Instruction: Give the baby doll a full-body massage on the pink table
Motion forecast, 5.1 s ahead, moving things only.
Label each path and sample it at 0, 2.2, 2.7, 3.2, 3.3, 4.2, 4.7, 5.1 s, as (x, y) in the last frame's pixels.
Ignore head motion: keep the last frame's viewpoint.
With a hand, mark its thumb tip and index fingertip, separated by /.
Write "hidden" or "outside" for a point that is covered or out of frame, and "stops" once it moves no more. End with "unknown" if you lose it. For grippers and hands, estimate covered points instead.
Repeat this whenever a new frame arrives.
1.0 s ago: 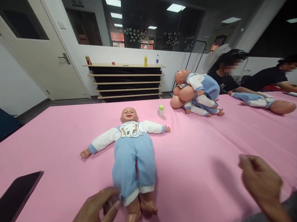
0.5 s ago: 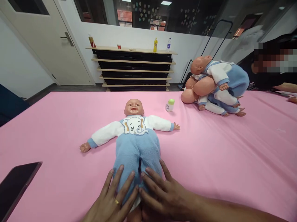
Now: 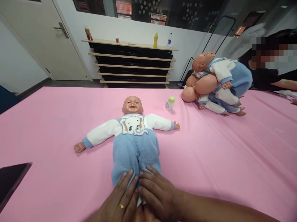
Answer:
left hand: (135, 204)/(141, 192) (135, 156)/(136, 143) (137, 159)/(136, 142) (137, 129)/(134, 116) (137, 131)/(135, 120) (136, 128)/(134, 121) (134, 130)/(134, 122) (135, 131)/(132, 119)

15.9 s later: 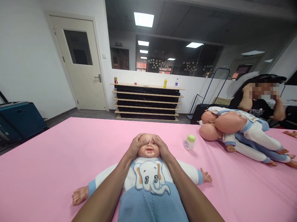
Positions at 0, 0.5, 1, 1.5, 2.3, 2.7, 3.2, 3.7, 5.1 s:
baby doll in blue and white elephant romper: (150, 194) (150, 194) (149, 194) (149, 194) (149, 195) (150, 191) (152, 187) (151, 189) (150, 182)
right hand: (153, 138)/(151, 136) (151, 140)/(151, 136) (154, 138)/(151, 136) (153, 139)/(151, 136) (147, 155)/(155, 135) (147, 155)/(158, 136) (151, 152)/(159, 138) (155, 149)/(157, 138) (155, 148)/(158, 137)

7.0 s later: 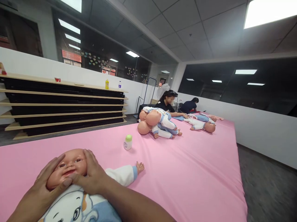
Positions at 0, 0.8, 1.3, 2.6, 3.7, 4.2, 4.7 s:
baby doll in blue and white elephant romper: (70, 216) outside outside outside outside outside outside
left hand: (71, 171)/(63, 155) (77, 181)/(64, 155) (62, 171)/(64, 156) (66, 173)/(59, 155) (74, 180)/(59, 155) (70, 174)/(59, 155) unknown
right hand: (66, 183)/(87, 150) (73, 174)/(86, 150) (72, 173)/(85, 149) (68, 180)/(86, 149) (70, 178)/(88, 149) (74, 172)/(87, 149) (73, 172)/(87, 148)

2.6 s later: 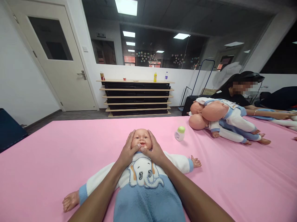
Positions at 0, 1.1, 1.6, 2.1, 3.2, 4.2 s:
left hand: (139, 143)/(134, 130) (145, 150)/(135, 130) (142, 145)/(134, 130) unknown
right hand: (141, 149)/(149, 130) (142, 148)/(150, 131) (144, 145)/(149, 131) (144, 144)/(150, 130) (145, 143)/(149, 130) (143, 146)/(149, 130)

